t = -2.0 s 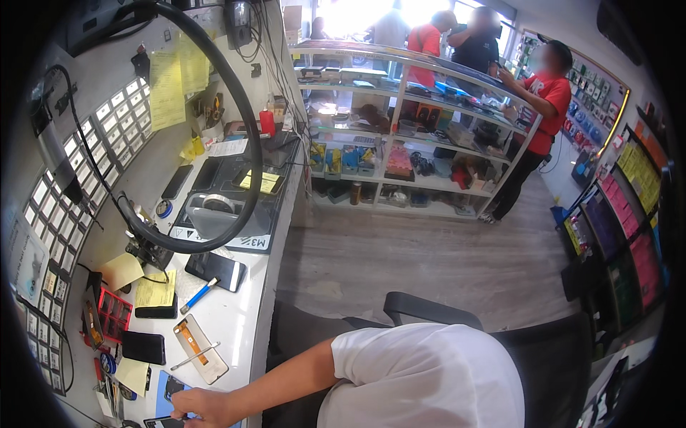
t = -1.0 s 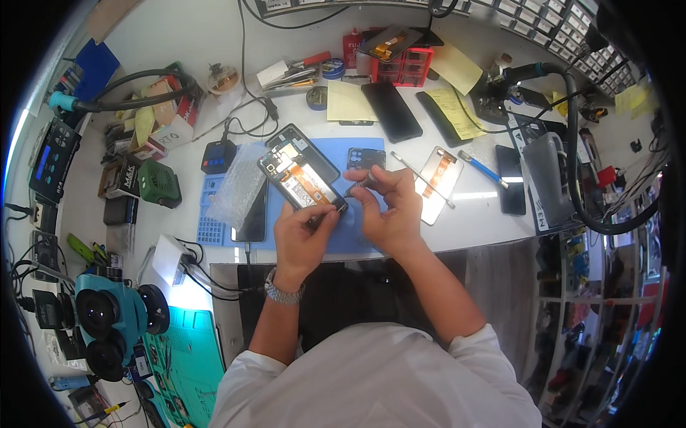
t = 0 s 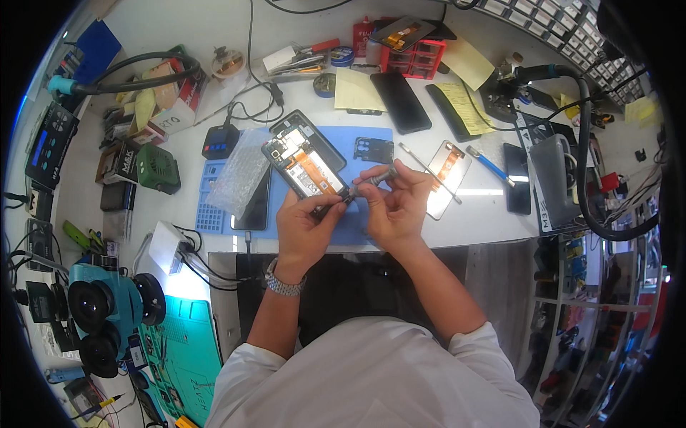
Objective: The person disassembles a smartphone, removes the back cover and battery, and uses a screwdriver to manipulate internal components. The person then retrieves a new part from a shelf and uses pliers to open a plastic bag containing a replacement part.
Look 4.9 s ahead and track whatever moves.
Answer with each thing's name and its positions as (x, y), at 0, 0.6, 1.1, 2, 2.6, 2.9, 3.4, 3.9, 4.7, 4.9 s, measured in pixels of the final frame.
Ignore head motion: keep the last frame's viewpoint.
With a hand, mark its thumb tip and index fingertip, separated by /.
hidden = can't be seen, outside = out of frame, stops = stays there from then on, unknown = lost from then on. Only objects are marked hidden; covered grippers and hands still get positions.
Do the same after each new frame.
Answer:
gray precision screwdriver: (376, 179) (374, 187) (363, 197) (354, 197) (356, 198) (351, 199) (404, 179) (411, 180) (376, 183) (376, 184)
left hand: (344, 208)/(340, 197) (346, 217)/(339, 191) (344, 216)/(338, 191) (339, 217)/(338, 192) (342, 216)/(334, 188) (339, 215)/(335, 191) (337, 219)/(332, 188) (333, 222)/(333, 186) stops
right hand: (363, 190)/(391, 164) (365, 198)/(392, 172) (359, 205)/(375, 184) (359, 208)/(371, 186) (353, 210)/(371, 193) (346, 212)/(362, 194) (385, 188)/(424, 160) (396, 185)/(429, 160) (354, 197)/(392, 163) (353, 197)/(390, 164)

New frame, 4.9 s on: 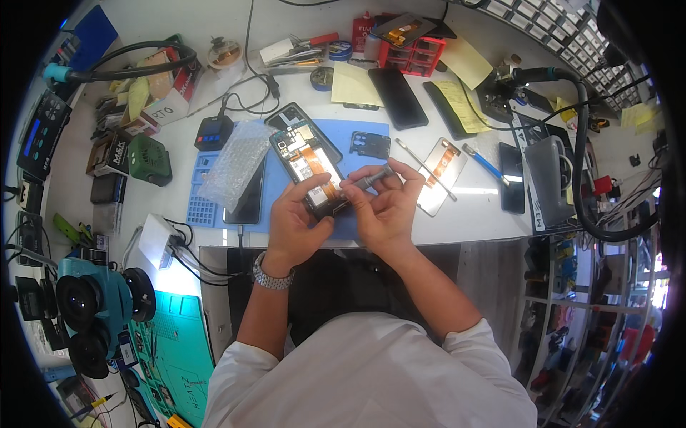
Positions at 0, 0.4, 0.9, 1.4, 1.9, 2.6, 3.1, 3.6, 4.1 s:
gray precision screwdriver: (372, 179) (371, 180) (363, 187) (344, 193) (346, 184) (351, 189) (373, 117) (376, 135) (357, 175)
left hand: (331, 219)/(328, 175) (330, 219)/(329, 175) (330, 219)/(328, 175) (329, 218)/(328, 175) (331, 219)/(328, 176) (328, 219)/(328, 177) (332, 218)/(331, 177) (334, 219)/(325, 168) (334, 214)/(320, 163)
right hand: (349, 192)/(387, 159) (349, 193)/(387, 161) (347, 198)/(380, 169) (338, 204)/(354, 178) (338, 198)/(360, 178) (343, 197)/(364, 172) (362, 122)/(384, 101) (365, 139)/(391, 114) (346, 186)/(372, 155)

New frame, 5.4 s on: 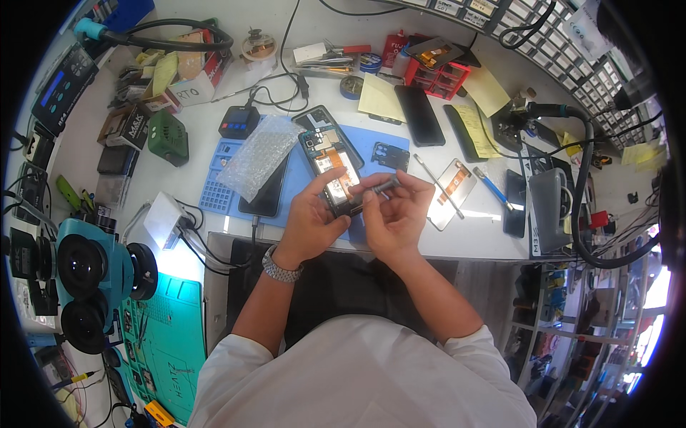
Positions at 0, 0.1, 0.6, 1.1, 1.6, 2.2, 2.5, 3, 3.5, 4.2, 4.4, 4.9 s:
opened smartphone with exposed battery: (331, 172) (333, 171) (332, 170) (332, 169) (330, 171) (330, 168) (330, 166) (333, 167) (333, 166) (332, 167) (332, 168) (306, 194)
gray precision screwdriver: (377, 188) (384, 186) (392, 183) (393, 185) (390, 192) (372, 203) (366, 200) (367, 203) (368, 210) (356, 208) (391, 190) (397, 168)
left hand: (348, 220)/(345, 170) (349, 219)/(349, 179) (352, 206)/(351, 195) (353, 209)/(352, 199) (355, 215)/(352, 180) (351, 218)/(349, 177) (352, 219)/(349, 178) (352, 218)/(349, 178) (351, 219)/(349, 180) (351, 218)/(351, 181) (353, 220)/(339, 167) (298, 196)/(291, 175)
right hand: (366, 197)/(396, 173) (371, 194)/(404, 171) (381, 188)/(415, 167) (380, 191)/(415, 171) (375, 200)/(408, 180) (368, 212)/(382, 195) (360, 213)/(371, 196) (357, 215)/(374, 198) (360, 214)/(375, 200) (358, 219)/(370, 205) (383, 196)/(397, 178) (384, 190)/(388, 187)

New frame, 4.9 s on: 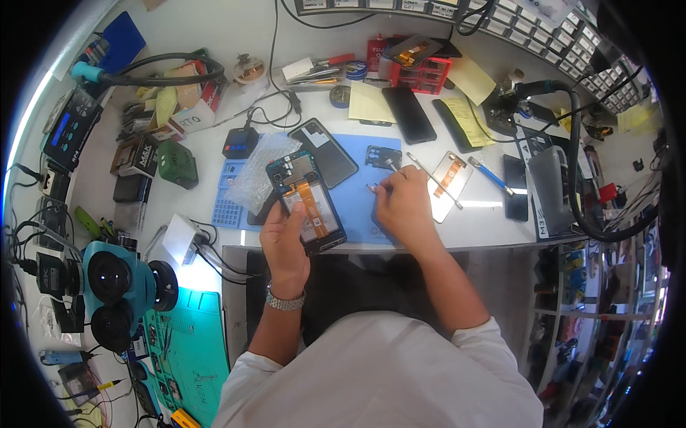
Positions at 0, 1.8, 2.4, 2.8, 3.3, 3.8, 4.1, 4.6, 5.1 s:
opened smartphone with exposed battery: (305, 202) (253, 178) stops
gray precision screwdriver: (391, 168) (408, 162) (349, 194) (340, 192) (349, 188) (399, 156) (386, 164) (398, 165) (398, 165)
left hand: (299, 205)/(292, 186) (256, 182)/(244, 173) (324, 219)/(326, 212) (325, 218)/(326, 210) (329, 212)/(328, 207) (330, 207)/(327, 202) (336, 209)/(335, 205) (315, 207)/(311, 205) (307, 222)/(292, 213)
right hand: (381, 191)/(385, 187) (394, 195)/(393, 192) (355, 216)/(349, 213) (349, 217)/(346, 210) (354, 210)/(351, 207) (410, 183)/(400, 171) (403, 184)/(394, 174) (520, 224)/(528, 221) (607, 174)/(609, 176)

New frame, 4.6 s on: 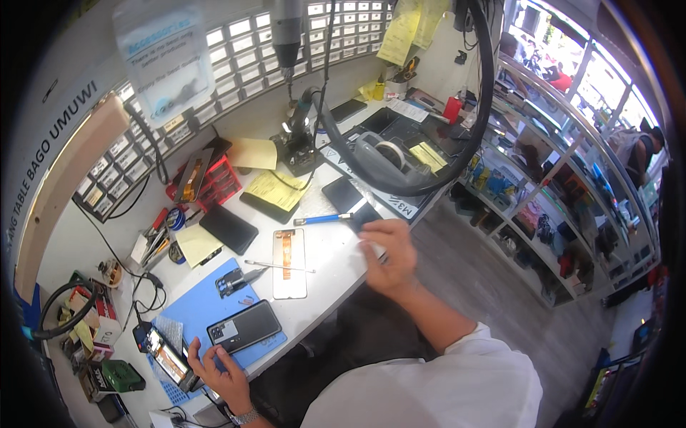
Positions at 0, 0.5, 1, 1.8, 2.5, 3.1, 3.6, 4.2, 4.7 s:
small cutting pliers: (402, 73) (402, 73) hidden hidden hidden (299, 319) (269, 330) (317, 408) (331, 354)
left hand: (219, 352)/(217, 351) (219, 368)/(207, 367) (233, 375)/(214, 369) (221, 364)/(208, 362) (350, 346)/(331, 327) (325, 369)/(321, 367) (302, 390)/(289, 387) (464, 366)/(469, 354) (486, 360)/(498, 351)
right hand: (364, 242)/(366, 235) (437, 98)/(441, 96) (410, 77)/(414, 72) (449, 100)/(448, 87) (427, 211)/(410, 216) (326, 363)/(307, 347) (302, 365)/(280, 352) (331, 403)/(317, 398) (348, 361)/(342, 350)

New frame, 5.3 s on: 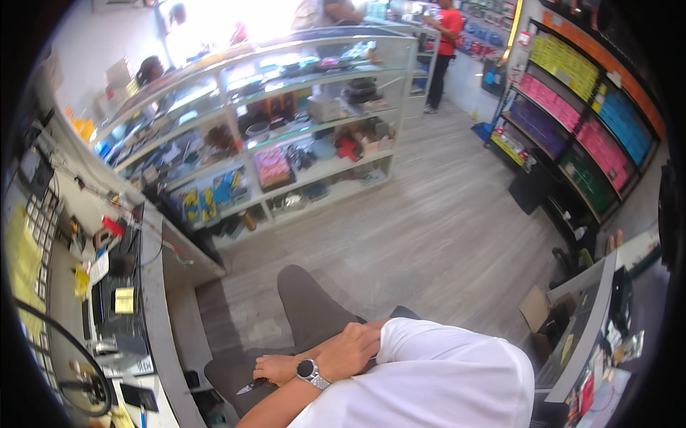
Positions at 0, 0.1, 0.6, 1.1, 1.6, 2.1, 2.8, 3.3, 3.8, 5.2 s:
small cutting pliers: (253, 385) (254, 376) (270, 339) (289, 319) (282, 311) (283, 294) (394, 239) (388, 251) (383, 248) (387, 235)
left hand: (372, 355)/(379, 345) (381, 351)/(389, 343) (409, 344)/(416, 338) (427, 360)/(439, 352) (412, 343)/(414, 335) (400, 309)/(405, 291) (264, 286)/(244, 279) (272, 290)/(256, 283) (277, 283)/(264, 284) (265, 280)/(265, 288)
right hand: (270, 381)/(258, 375) (273, 373)/(261, 367) (290, 345)/(277, 337) (305, 328)/(299, 317) (298, 320)/(289, 309) (298, 301)/(291, 290) (375, 257)/(390, 238) (379, 258)/(391, 245) (381, 257)/(386, 247) (382, 246)/(386, 241)

